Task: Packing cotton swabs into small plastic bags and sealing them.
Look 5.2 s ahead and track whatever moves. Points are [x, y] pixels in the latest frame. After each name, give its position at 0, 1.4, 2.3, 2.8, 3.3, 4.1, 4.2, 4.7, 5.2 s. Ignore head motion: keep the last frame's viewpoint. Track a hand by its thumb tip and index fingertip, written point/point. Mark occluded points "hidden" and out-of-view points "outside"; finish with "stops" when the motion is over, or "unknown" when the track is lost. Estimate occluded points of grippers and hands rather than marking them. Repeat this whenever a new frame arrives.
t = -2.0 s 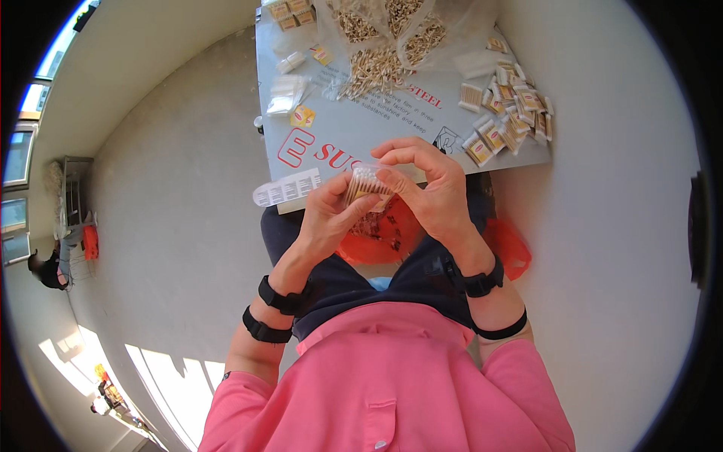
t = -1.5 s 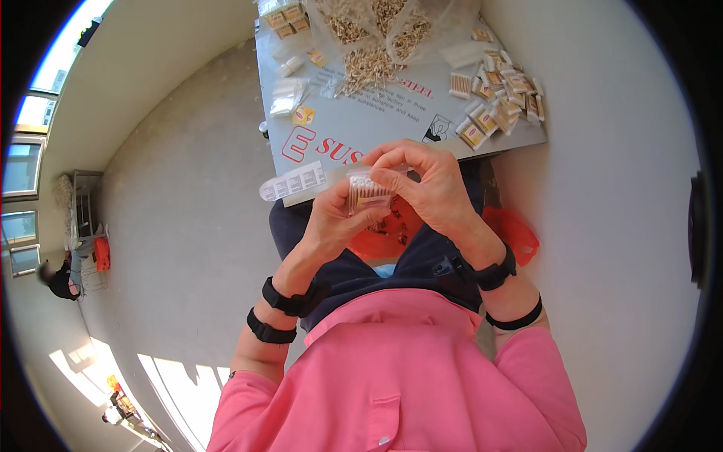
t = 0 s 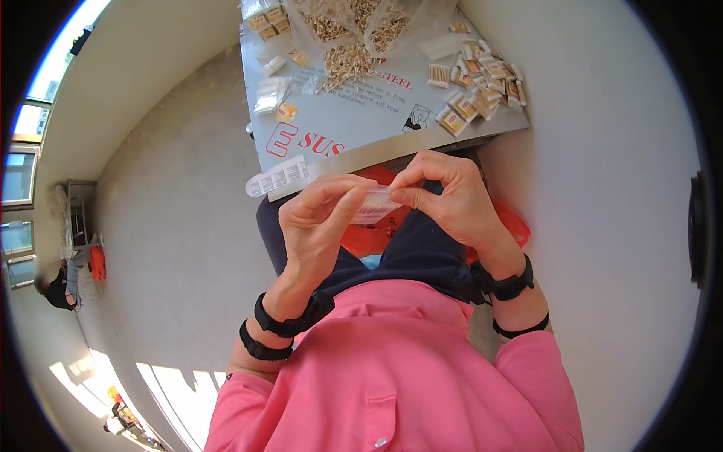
clear plastic bag of cotton swabs with yellow label: [374, 206] [380, 232] [378, 237] [361, 233] [368, 240] [355, 224] [354, 222] [352, 227] [358, 226]
left hand: [359, 194]/[365, 188] [379, 240]/[371, 202] [373, 247]/[364, 211] [349, 253]/[350, 201] [363, 264]/[350, 207] [360, 228]/[365, 204] [359, 225]/[364, 202] [362, 233]/[362, 204] [365, 236]/[365, 205]
right hand: [396, 194]/[398, 188] [381, 233]/[371, 209] [374, 245]/[366, 225] [356, 225]/[348, 222] [364, 220]/[352, 224] [382, 190]/[368, 195] [391, 190]/[374, 194] [359, 221]/[356, 209] [349, 227]/[354, 210]

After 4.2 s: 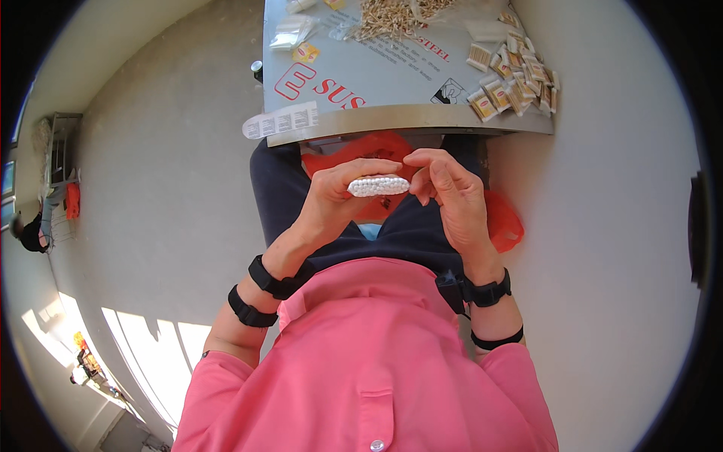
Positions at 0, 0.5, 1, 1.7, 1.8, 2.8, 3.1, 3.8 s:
clear plastic bag of cotton swabs with yellow label: [377, 186] [377, 192] [382, 192] [380, 181] [381, 180] [383, 152] [368, 129] [371, 97]
left hand: [382, 191]/[394, 167] [382, 200]/[392, 168] [383, 204]/[393, 170] [390, 196]/[400, 178] [390, 196]/[400, 177] [389, 179]/[394, 160] [374, 142]/[380, 136] [367, 100]/[365, 90]
right hand: [433, 161]/[409, 160] [391, 187]/[389, 173] [378, 192]/[384, 174] [431, 151]/[407, 161] [434, 151]/[410, 160] [383, 171]/[388, 137] [384, 163]/[383, 127] [376, 102]/[377, 90]

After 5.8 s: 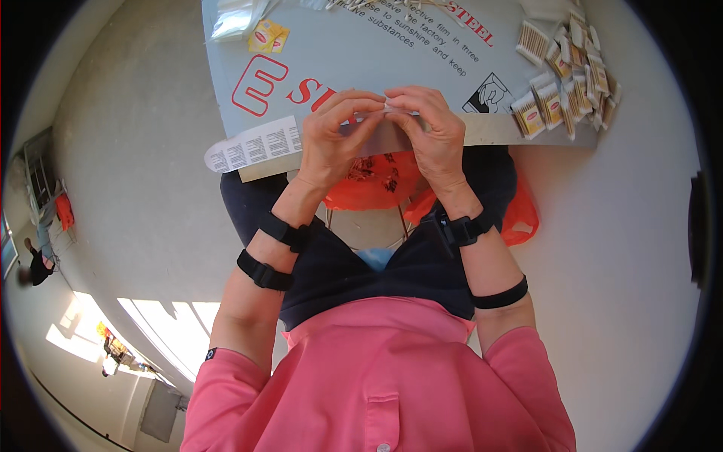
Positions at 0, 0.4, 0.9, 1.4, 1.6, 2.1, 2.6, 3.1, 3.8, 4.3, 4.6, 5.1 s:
clear plastic bag of cotton swabs with yellow label: [382, 112] [379, 126] [379, 118] [389, 120] [385, 119] [385, 118] [379, 116] [379, 117] [436, 333] [422, 408] [436, 425] [437, 362]
left hand: [375, 118]/[379, 106] [374, 123]/[377, 114] [373, 117]/[376, 103] [380, 113]/[383, 101] [382, 115]/[380, 98] [379, 116]/[381, 99] [371, 111]/[381, 99] [374, 116]/[377, 99] [403, 309]/[429, 286] [418, 405]/[434, 396] [416, 444]/[450, 418] [405, 362]/[437, 379]
right hand: [389, 114]/[389, 106] [387, 120]/[386, 113] [386, 117]/[384, 102] [392, 113]/[389, 104] [396, 111]/[389, 102] [394, 105]/[386, 91] [389, 103]/[384, 88] [391, 109]/[385, 92] [531, 324]/[473, 304] [448, 410]/[450, 392] [459, 420]/[453, 403] [453, 336]/[425, 336]

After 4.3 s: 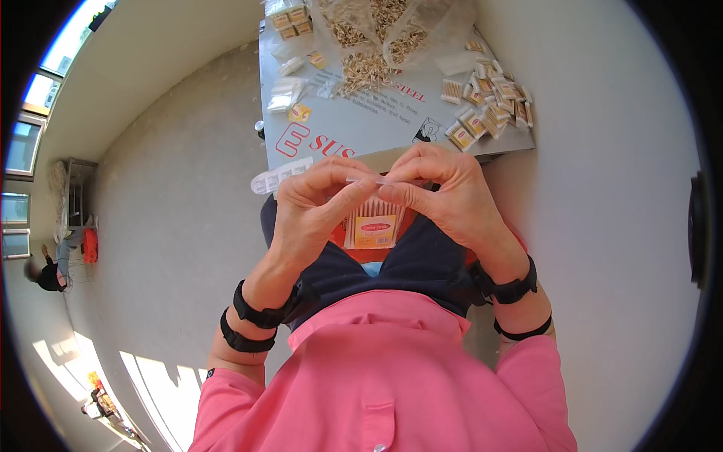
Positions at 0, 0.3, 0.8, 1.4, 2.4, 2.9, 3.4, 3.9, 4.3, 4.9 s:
clear plastic bag of cotton swabs with yellow label: [374, 218] [396, 250] [397, 235] [380, 240] [363, 250] [375, 257] stops
left hand: [361, 185]/[371, 183] [357, 188]/[382, 183] [370, 231]/[385, 210] [365, 245]/[368, 223] [373, 262]/[370, 233] [379, 264]/[374, 237] [386, 263]/[382, 238] [389, 272]/[386, 236] [386, 272]/[381, 232] [383, 275]/[382, 239]
right hand: [385, 192]/[384, 187] [398, 203]/[399, 214] [396, 197]/[380, 208] [376, 219]/[372, 229] [375, 248]/[364, 229] [381, 240]/[375, 238] stops

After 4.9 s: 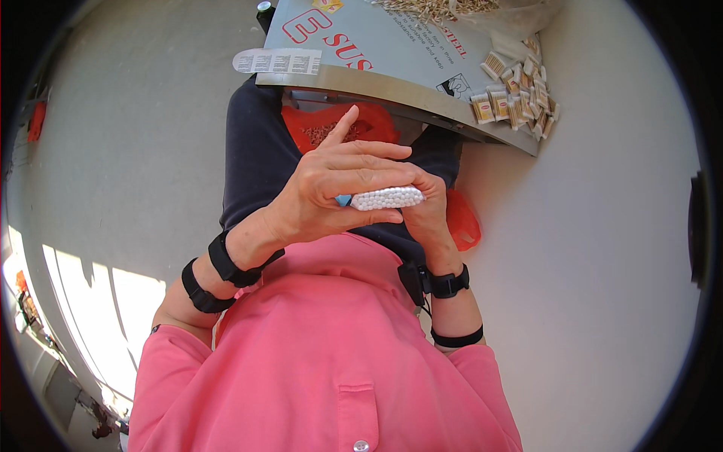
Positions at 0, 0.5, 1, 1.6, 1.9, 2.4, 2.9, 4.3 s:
clear plastic bag of cotton swabs with yellow label: [386, 198] [383, 196] [383, 198] [385, 196] [384, 193] [381, 191] [377, 194] [378, 67]
left hand: [391, 221]/[414, 179] [389, 218]/[410, 174] [388, 214]/[410, 176] [397, 213]/[416, 177] [388, 209]/[406, 171] [387, 210]/[407, 173] [384, 218]/[404, 174] [366, 73]/[368, 67]
right hand: [386, 179]/[378, 173] [381, 182]/[374, 171] [382, 182]/[375, 176] [381, 185]/[374, 173] [380, 185]/[374, 170] [379, 180]/[372, 171] [380, 173]/[371, 172] [388, 77]/[396, 57]

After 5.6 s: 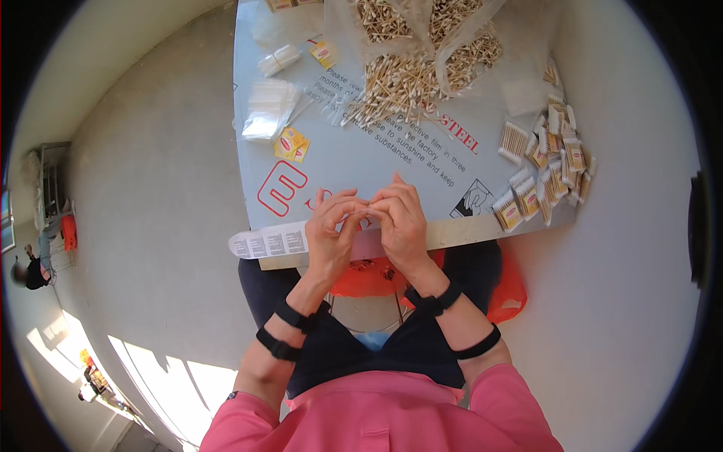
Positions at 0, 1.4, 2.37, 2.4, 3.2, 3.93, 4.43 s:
clear plastic bag of cotton swabs with yellow label: [368, 215] [372, 202] [372, 195] [369, 190] [376, 190] [375, 197] [380, 256]
left hand: [361, 213]/[365, 212] [363, 213]/[370, 208] [360, 210]/[363, 201] [361, 212]/[363, 204] [365, 202]/[366, 188] [367, 191]/[369, 188] [379, 259]/[380, 234]
right hand: [371, 212]/[379, 213] [379, 206]/[378, 204] [371, 205]/[375, 200] [371, 206]/[375, 203] [380, 200]/[379, 180] [381, 200]/[384, 198] [399, 245]/[395, 239]

